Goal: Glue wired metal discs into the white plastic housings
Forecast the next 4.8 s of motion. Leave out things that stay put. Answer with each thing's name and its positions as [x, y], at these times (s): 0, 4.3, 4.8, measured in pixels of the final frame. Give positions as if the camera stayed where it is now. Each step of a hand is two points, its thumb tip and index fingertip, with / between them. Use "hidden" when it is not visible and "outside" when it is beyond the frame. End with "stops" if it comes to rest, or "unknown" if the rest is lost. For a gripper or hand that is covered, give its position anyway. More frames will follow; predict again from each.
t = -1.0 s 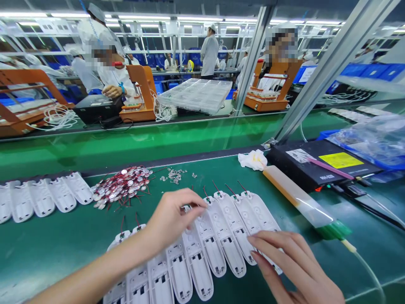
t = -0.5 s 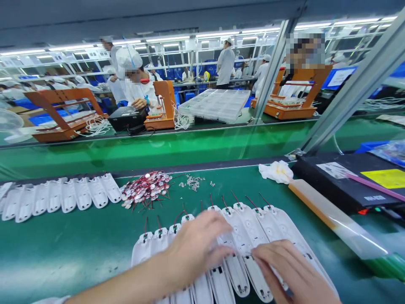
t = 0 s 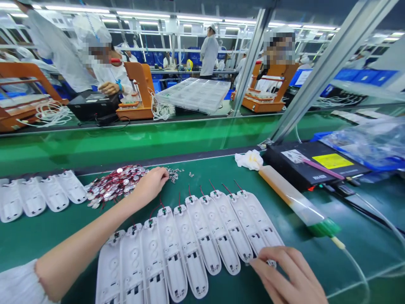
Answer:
left hand: [167, 176]/[167, 180] [161, 181]/[166, 181] [207, 221]/[210, 227]

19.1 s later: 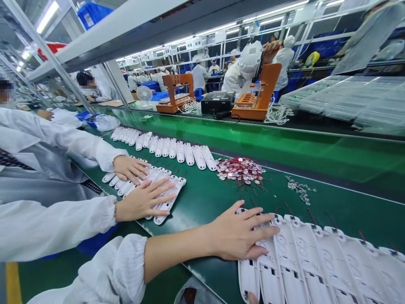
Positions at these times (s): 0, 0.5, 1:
white plastic housing: [247, 263] [245, 257] [240, 235]
white plastic housing: [268, 260] [267, 258] [255, 240]
left hand: [269, 254]/[278, 230] [267, 249]/[277, 228] [253, 232]/[275, 223]

